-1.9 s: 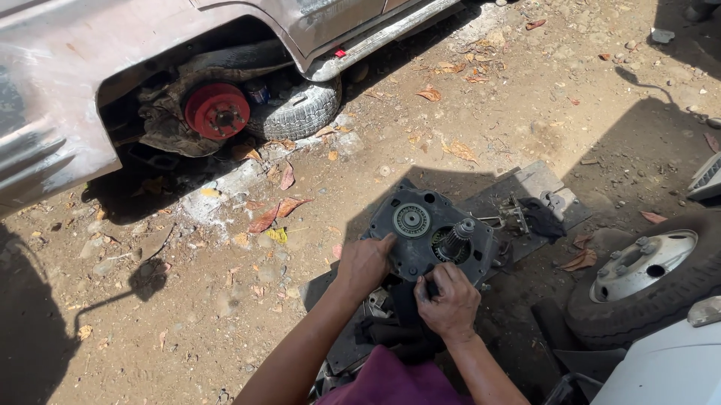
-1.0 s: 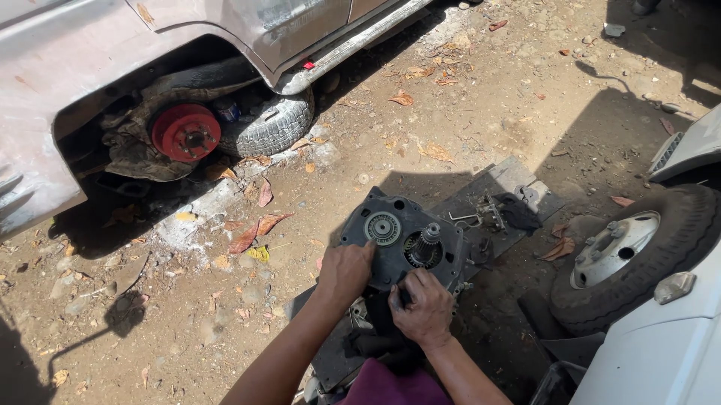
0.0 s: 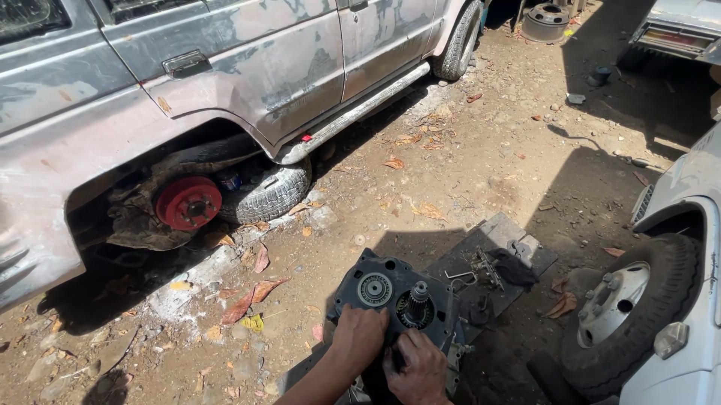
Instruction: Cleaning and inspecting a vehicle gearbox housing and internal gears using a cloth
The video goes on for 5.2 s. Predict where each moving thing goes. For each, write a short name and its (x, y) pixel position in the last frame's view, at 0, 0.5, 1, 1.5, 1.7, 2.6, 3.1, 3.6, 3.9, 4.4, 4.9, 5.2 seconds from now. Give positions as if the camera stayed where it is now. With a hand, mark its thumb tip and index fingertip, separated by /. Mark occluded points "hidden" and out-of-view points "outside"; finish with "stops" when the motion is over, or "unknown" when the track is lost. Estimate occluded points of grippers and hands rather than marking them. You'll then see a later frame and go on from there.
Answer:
black cloth: (381, 380) (381, 381) (378, 387) (379, 383) (381, 391) (382, 398) (382, 404) (386, 404) (396, 390) outside (380, 395) outside
left hand: (380, 324)/(377, 324) (380, 326)/(379, 325) (381, 328)/(381, 324) (372, 317)/(373, 312) (381, 327)/(381, 324) (364, 315)/(364, 310) (380, 329)/(377, 328) (385, 332)/(385, 330) (357, 324)/(362, 330) (370, 371)/(374, 339) outside/(349, 361) outside/(353, 375)
right hand: (389, 356)/(399, 352) (391, 355)/(399, 350) (390, 355)/(397, 351) (391, 351)/(400, 350) (392, 355)/(400, 349) (395, 350)/(403, 349) (396, 351)/(403, 349) (398, 347)/(405, 347) (425, 329)/(421, 333) (365, 348)/(359, 336) (385, 332)/(380, 331) (353, 377)/(351, 373)

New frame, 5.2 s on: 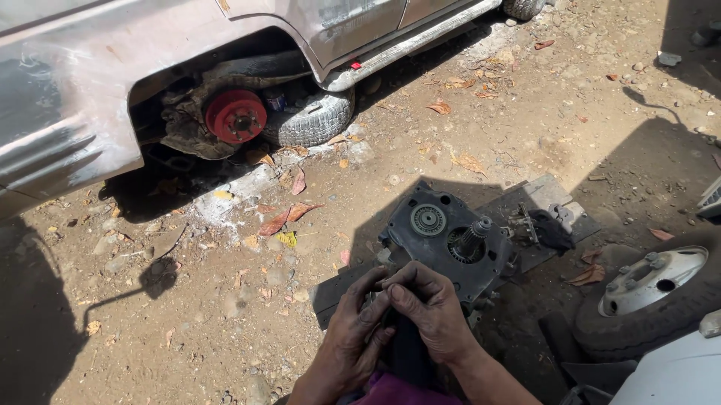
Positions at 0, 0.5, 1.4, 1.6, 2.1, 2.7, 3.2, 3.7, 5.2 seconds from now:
black cloth: (407, 349) (412, 359) (408, 364) (408, 367) (412, 364) (418, 358) (390, 318) (448, 317) (480, 291)
left hand: (395, 329)/(397, 290) (398, 343)/(404, 304) (385, 321)/(388, 325) (378, 320)/(382, 326) (387, 318)/(390, 327) (401, 317)/(410, 322) (380, 297)/(372, 292) (458, 267)/(451, 265) (480, 314)/(458, 260)
right hand: (392, 294)/(390, 291) (396, 317)/(400, 302) (407, 330)/(405, 310) (401, 332)/(401, 314) (398, 322)/(404, 312) (405, 309)/(413, 308) (396, 338)/(407, 290) (457, 324)/(451, 306) (486, 294)/(473, 264)

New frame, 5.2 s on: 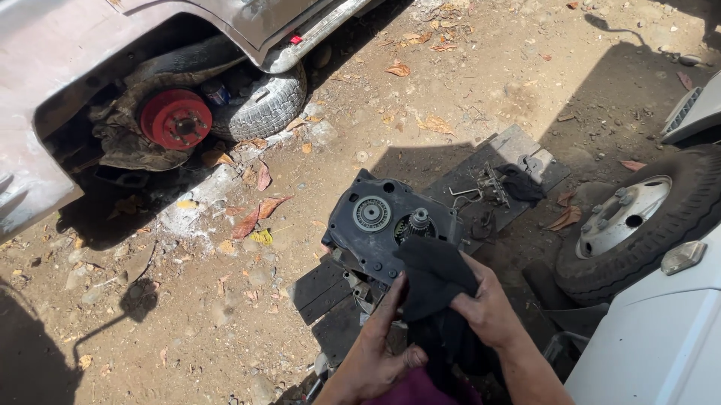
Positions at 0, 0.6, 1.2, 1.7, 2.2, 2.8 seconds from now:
black cloth: (437, 298) (324, 315) (334, 315) (282, 306) (289, 250) (236, 253)
left hand: (424, 348)/(405, 275) (265, 278)/(289, 263) (293, 332)/(300, 284) (229, 258)/(239, 247) (261, 331)/(246, 335) (258, 380)/(181, 335)
right hand: (444, 301)/(427, 268) (383, 333)/(377, 317) (374, 225)/(353, 232) (285, 290)/(271, 252) (304, 200)/(291, 207) (238, 282)/(235, 258)

